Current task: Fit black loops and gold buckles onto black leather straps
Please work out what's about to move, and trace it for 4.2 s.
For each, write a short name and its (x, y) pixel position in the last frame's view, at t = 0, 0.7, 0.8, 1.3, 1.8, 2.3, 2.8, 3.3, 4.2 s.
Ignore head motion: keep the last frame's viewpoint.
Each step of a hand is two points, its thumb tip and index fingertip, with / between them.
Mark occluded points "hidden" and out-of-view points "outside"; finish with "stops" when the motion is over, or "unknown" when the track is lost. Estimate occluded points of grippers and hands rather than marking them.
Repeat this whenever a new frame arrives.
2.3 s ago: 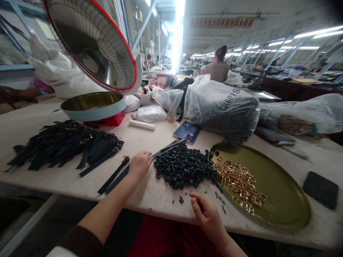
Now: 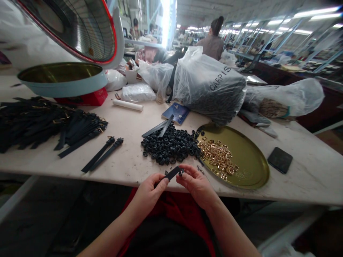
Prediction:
black leather strap: (169, 176) (170, 200) (171, 206) (175, 208) (183, 180) (186, 180) (179, 192) (175, 200) (181, 189)
small black loop: (181, 173) (179, 189) (179, 198) (182, 202) (177, 181) hidden hidden hidden hidden
gold buckle: hidden hidden hidden hidden hidden (217, 147) (191, 190) (180, 194) (176, 190)
left hand: (168, 179)/(171, 183) (165, 206)/(171, 211) (165, 212)/(170, 219) (176, 216)/(174, 195) (182, 182)/(180, 178) (184, 179)/(178, 186) (177, 191)/(176, 198) (179, 204)/(177, 206) (181, 194)/(173, 202)
right hand: (182, 174)/(180, 167) (181, 195)/(181, 192) (180, 203)/(180, 194) (180, 209)/(181, 200) (216, 152)/(215, 151) (217, 148)/(217, 150) (195, 186)/(195, 191) (183, 196)/(183, 193) (180, 193)/(182, 195)

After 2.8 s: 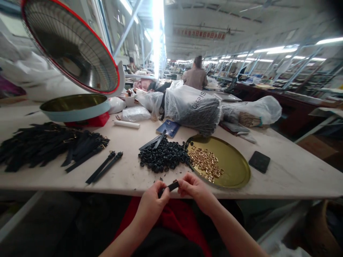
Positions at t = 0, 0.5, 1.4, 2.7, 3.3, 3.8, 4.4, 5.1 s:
black leather strap: (170, 188) (170, 195) (174, 199) (173, 191) (167, 203) (166, 206) (171, 209) (174, 245)
gold buckle: (178, 185) (172, 191) (168, 190) hidden (162, 203) (164, 193) hidden hidden
small black loop: hidden hidden hidden (178, 185) (166, 202) (169, 196) hidden hidden
left hand: (169, 188)/(168, 194) (170, 198)/(169, 202) (172, 192)/(167, 200) (174, 191)/(172, 198) (165, 205)/(168, 201) (167, 196)/(165, 191) (172, 201)/(174, 197) (175, 256)/(181, 239)
right hand: (180, 180)/(182, 186) (173, 191)/(174, 191) (172, 191)/(174, 194) (178, 185)/(182, 189) (167, 199)/(168, 198) (170, 190)/(167, 197) (174, 196)/(174, 193) (179, 242)/(179, 247)

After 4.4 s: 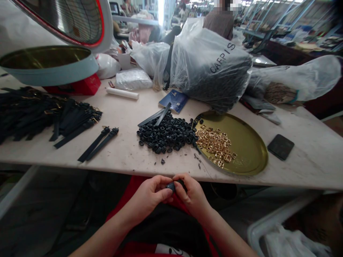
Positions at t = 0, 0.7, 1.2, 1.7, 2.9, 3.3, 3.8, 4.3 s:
black leather strap: (171, 187) (173, 225) (171, 222) (165, 200) (106, 149) stops
black leather strap: hidden hidden hidden hidden (165, 108) (168, 161) (152, 182) (166, 159)
left hand: (174, 192)/(176, 186) (174, 250)/(182, 230) (166, 244)/outside (159, 208)/(162, 214) (162, 118)/(164, 118) (167, 168)/(169, 170) (160, 172)/(162, 173) (164, 161)/(168, 167)
right hand: (176, 184)/(175, 180) (179, 235)/(178, 238) (173, 232)/(165, 226) unknown

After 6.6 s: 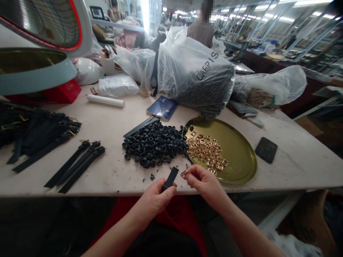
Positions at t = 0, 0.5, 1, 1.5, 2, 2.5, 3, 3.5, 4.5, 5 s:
black leather strap: (169, 181) (155, 199) (159, 230) (160, 220) (163, 212) (164, 220) (161, 231) (167, 222) (164, 221) (165, 217)
gold buckle: (184, 173) (163, 209) (167, 216) (168, 212) (169, 202) (167, 211) (165, 224) (162, 226) (159, 219) hidden
left hand: (176, 187)/(176, 188) (165, 209)/(165, 210) (158, 240)/(159, 247) (157, 227)/(158, 238) (160, 218)/(159, 233) (160, 229)/(164, 239) (159, 240)/(161, 254) (163, 234)/(162, 242) (165, 227)/(156, 232) (168, 222)/(165, 221)
right hand: (186, 173)/(188, 177) (163, 225)/(170, 222) (170, 222)/(174, 215) (171, 210)/(173, 204) (170, 199)/(172, 196) (170, 207)/(165, 209) (168, 220)/(159, 214) (164, 220)/(166, 217) (166, 227)/(166, 227) (201, 152)/(198, 151)

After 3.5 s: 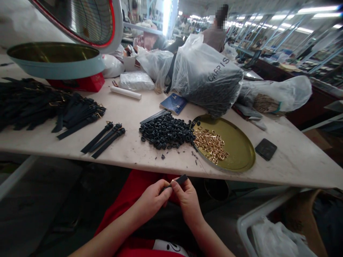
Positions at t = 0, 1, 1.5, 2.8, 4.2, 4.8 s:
black leather strap: (176, 183) (180, 177) (182, 181) (173, 151) (168, 174) (170, 184)
gold buckle: (172, 185) (170, 179) hidden hidden (177, 173) hidden
small black loop: hidden hidden hidden (177, 154) (170, 179) hidden
left hand: (173, 189)/(171, 195) (175, 185)/(167, 188) (178, 178)/(174, 181) (171, 158)/(170, 164) (171, 182)/(169, 183) (170, 197)/(170, 191)
right hand: (174, 180)/(174, 182) (176, 183)/(176, 185) (206, 139)/(204, 138) (181, 154)/(177, 156) (173, 177)/(175, 178) (173, 195)/(169, 194)

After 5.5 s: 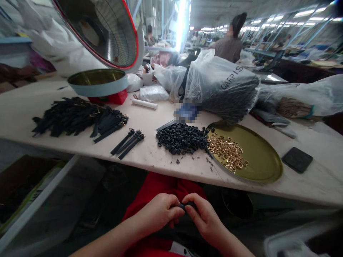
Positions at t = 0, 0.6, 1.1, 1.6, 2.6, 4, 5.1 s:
black leather strap: (182, 207) (176, 198) (134, 141) (131, 127) stops
black leather strap: hidden hidden hidden hidden (172, 161) (184, 168) (189, 183)
small black loop: hidden hidden hidden hidden (201, 142) (190, 169) (187, 185)
left hand: (180, 212)/(181, 219) (177, 203)/(180, 207) (142, 143)/(142, 135) (146, 120)/(149, 116) (182, 149)/(182, 149) (183, 167)/(182, 176) (188, 186)/(187, 182)
right hand: (186, 209)/(182, 207) (182, 204)/(176, 198) (179, 163)/(176, 156) (186, 162)/(182, 158) (202, 143)/(200, 141) (191, 167)/(190, 167) (188, 185)/(188, 174)

